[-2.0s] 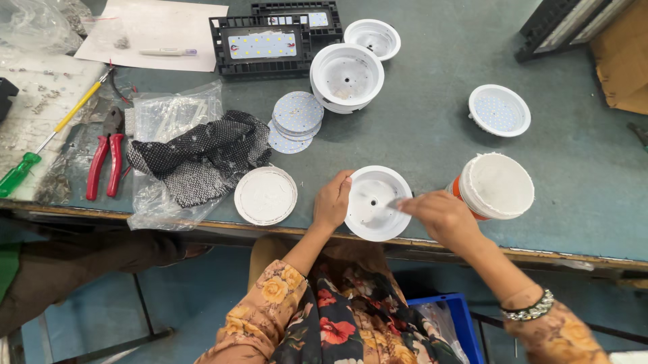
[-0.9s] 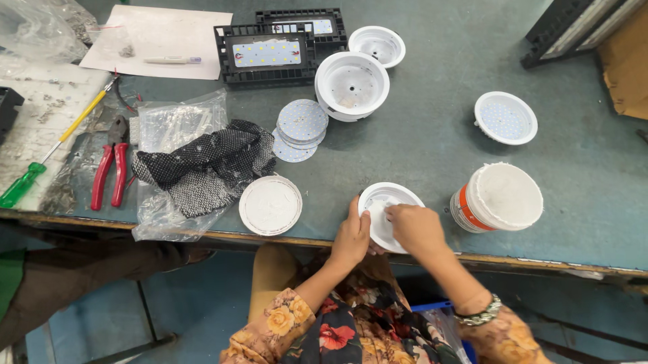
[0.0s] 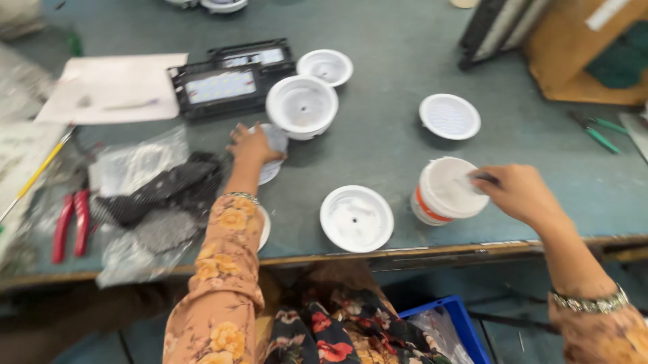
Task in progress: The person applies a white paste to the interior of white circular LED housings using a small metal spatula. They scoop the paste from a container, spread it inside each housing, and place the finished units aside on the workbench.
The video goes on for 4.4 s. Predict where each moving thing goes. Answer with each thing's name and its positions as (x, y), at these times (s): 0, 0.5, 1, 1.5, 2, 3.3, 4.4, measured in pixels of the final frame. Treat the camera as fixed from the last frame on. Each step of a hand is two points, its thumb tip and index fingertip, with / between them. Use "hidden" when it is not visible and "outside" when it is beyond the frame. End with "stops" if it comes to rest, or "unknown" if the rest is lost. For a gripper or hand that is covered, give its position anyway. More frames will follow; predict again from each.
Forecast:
small metal spatula: (478, 179) (442, 183) (449, 188) (499, 179) (436, 217) (381, 229) (378, 264)
round LED circuit board: (269, 140) (296, 164) (441, 255) (440, 228) (395, 231) (343, 243) (336, 231)
left hand: (286, 159)/(256, 124) (304, 195)/(283, 141) (427, 245)/(424, 223) (413, 214)/(426, 203) (357, 223)/(385, 192) (327, 253)/(344, 189) (324, 239)/(330, 188)
right hand: (478, 185)/(475, 175) (449, 186)/(441, 184) (451, 193)/(443, 186) (499, 180)/(493, 170) (464, 228)/(455, 214) (409, 237)/(395, 226) (410, 269)/(393, 261)

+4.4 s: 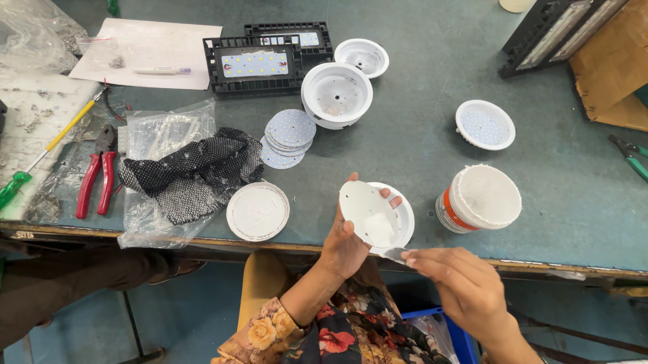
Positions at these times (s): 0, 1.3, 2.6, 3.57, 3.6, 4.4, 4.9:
small metal spatula: (400, 256) (393, 232) (370, 237) (369, 241) (369, 243) (390, 225) (382, 257)
round LED circuit board: (369, 214) (380, 231) (370, 219) (369, 223) (368, 224) (369, 244) (369, 230)
left hand: (348, 224)/(356, 175) (369, 248)/(375, 185) (359, 244)/(362, 177) (353, 244)/(365, 179) (352, 243)/(364, 178) (343, 268)/(381, 196) (346, 254)/(373, 183)
right hand: (432, 265)/(417, 254) (419, 245)/(411, 236) (390, 259)/(382, 247) (392, 260)/(387, 251) (391, 265)/(387, 255) (410, 242)/(407, 231) (409, 278)/(397, 267)

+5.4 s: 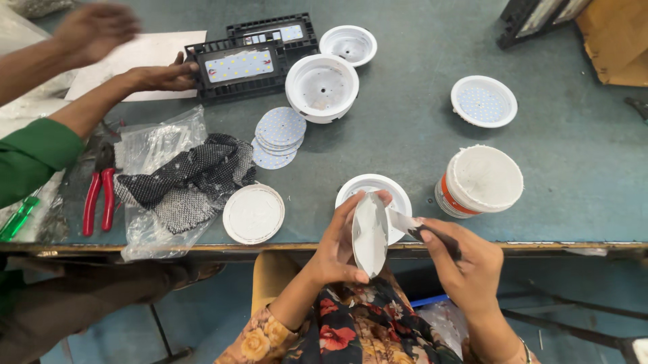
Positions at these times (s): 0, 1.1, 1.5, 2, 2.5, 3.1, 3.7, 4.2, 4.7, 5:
small metal spatula: (417, 229) (387, 210) (378, 230) (404, 246) (465, 240) (446, 240) (449, 240) (475, 247) (486, 252) (461, 236)
round LED circuit board: (370, 235) (361, 229) (354, 228) (348, 208) (379, 210) (374, 209) (377, 210) (377, 207) stops
left hand: (365, 284)/(362, 192) (344, 266)/(354, 183) (344, 269)/(343, 186) (350, 240)/(340, 168) (376, 231)/(386, 184) (374, 243)/(368, 205) (377, 246)/(369, 209) (416, 226)/(426, 186) (428, 192)/(444, 177) (439, 275)/(451, 217)
right hand: (426, 232)/(427, 219) (406, 223)/(403, 212) (398, 248)/(389, 239) (431, 262)/(425, 253) (486, 252)/(488, 245) (461, 248)/(462, 238) (467, 249)/(470, 238) (494, 256)/(496, 245) (504, 256)/(504, 246) (474, 248)/(478, 239)

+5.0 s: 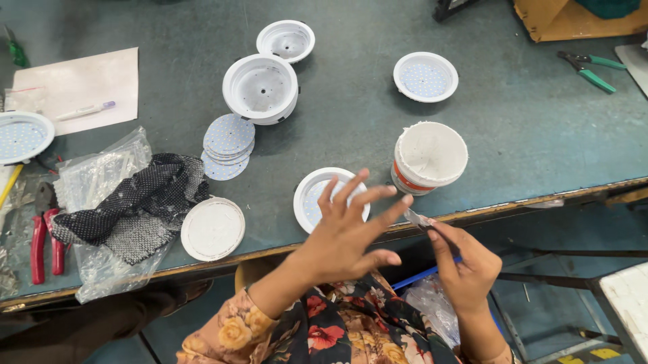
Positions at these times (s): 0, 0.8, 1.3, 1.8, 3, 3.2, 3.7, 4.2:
small metal spatula: (420, 220) (399, 214) (405, 220) (406, 223) (517, 254) (528, 250) (490, 179) (454, 134)
white round LED housing: (330, 201) (330, 201) (330, 201) (329, 207) (417, 83) (439, 75) (428, 68) (428, 68)
round LED circuit board: (326, 200) (326, 200) (326, 200) (328, 209) (416, 85) (438, 78) (427, 70) (427, 70)
white round LED housing: (260, 86) (260, 86) (260, 86) (260, 86) (260, 86) (260, 86) (260, 92) (314, 180)
left hand: (399, 264)/(404, 205) (413, 290)/(415, 227) (313, 206)/(376, 221) (317, 232)/(323, 205) (400, 91)/(403, 108) (423, 88)/(413, 110) (272, 118)/(275, 109) (302, 209)/(313, 199)
right hand: (434, 231)/(437, 221) (418, 231)/(420, 221) (419, 231)/(422, 221) (419, 234)/(425, 225) (526, 245)/(526, 236) (539, 245)/(532, 239) (499, 184)/(507, 175) (448, 134)/(448, 130)

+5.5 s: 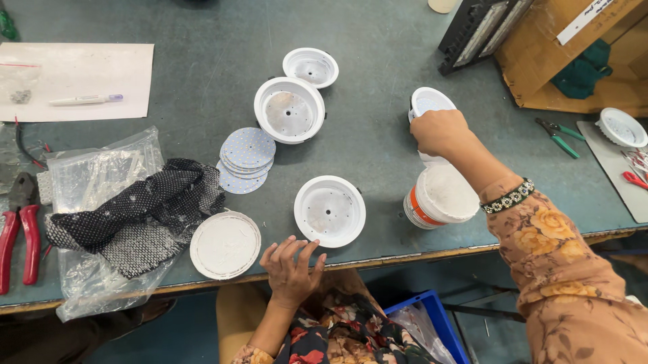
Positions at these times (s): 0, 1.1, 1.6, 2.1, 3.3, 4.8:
small metal spatula: (427, 158) (415, 173) (443, 187) (474, 202) (486, 217) (432, 163)
right hand: (428, 146)/(424, 139) (424, 178)/(422, 177) (451, 196)/(442, 195) (486, 204)/(480, 198) (497, 212)/(493, 209) (438, 165)/(433, 162)

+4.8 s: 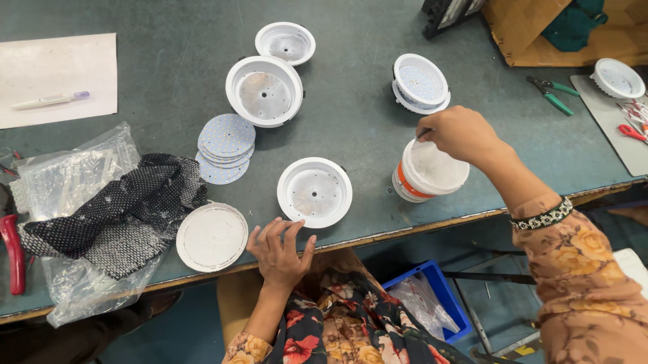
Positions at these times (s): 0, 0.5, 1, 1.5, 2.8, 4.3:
small metal spatula: (422, 139) (437, 145) (453, 151) (470, 158) (301, 209) (307, 236)
white round LED housing: (314, 192) (314, 192) (314, 192) (314, 192) (315, 210) (314, 213)
left hand: (312, 234)/(300, 222) (312, 235)/(301, 221) (312, 235)/(300, 222) (309, 238)/(296, 221) (286, 210)/(284, 195) (280, 212)/(283, 199)
right hand: (428, 140)/(423, 137) (425, 154)/(413, 156) (440, 173)/(431, 176) (471, 162)/(465, 154) (314, 218)/(304, 207) (328, 240)/(313, 238)

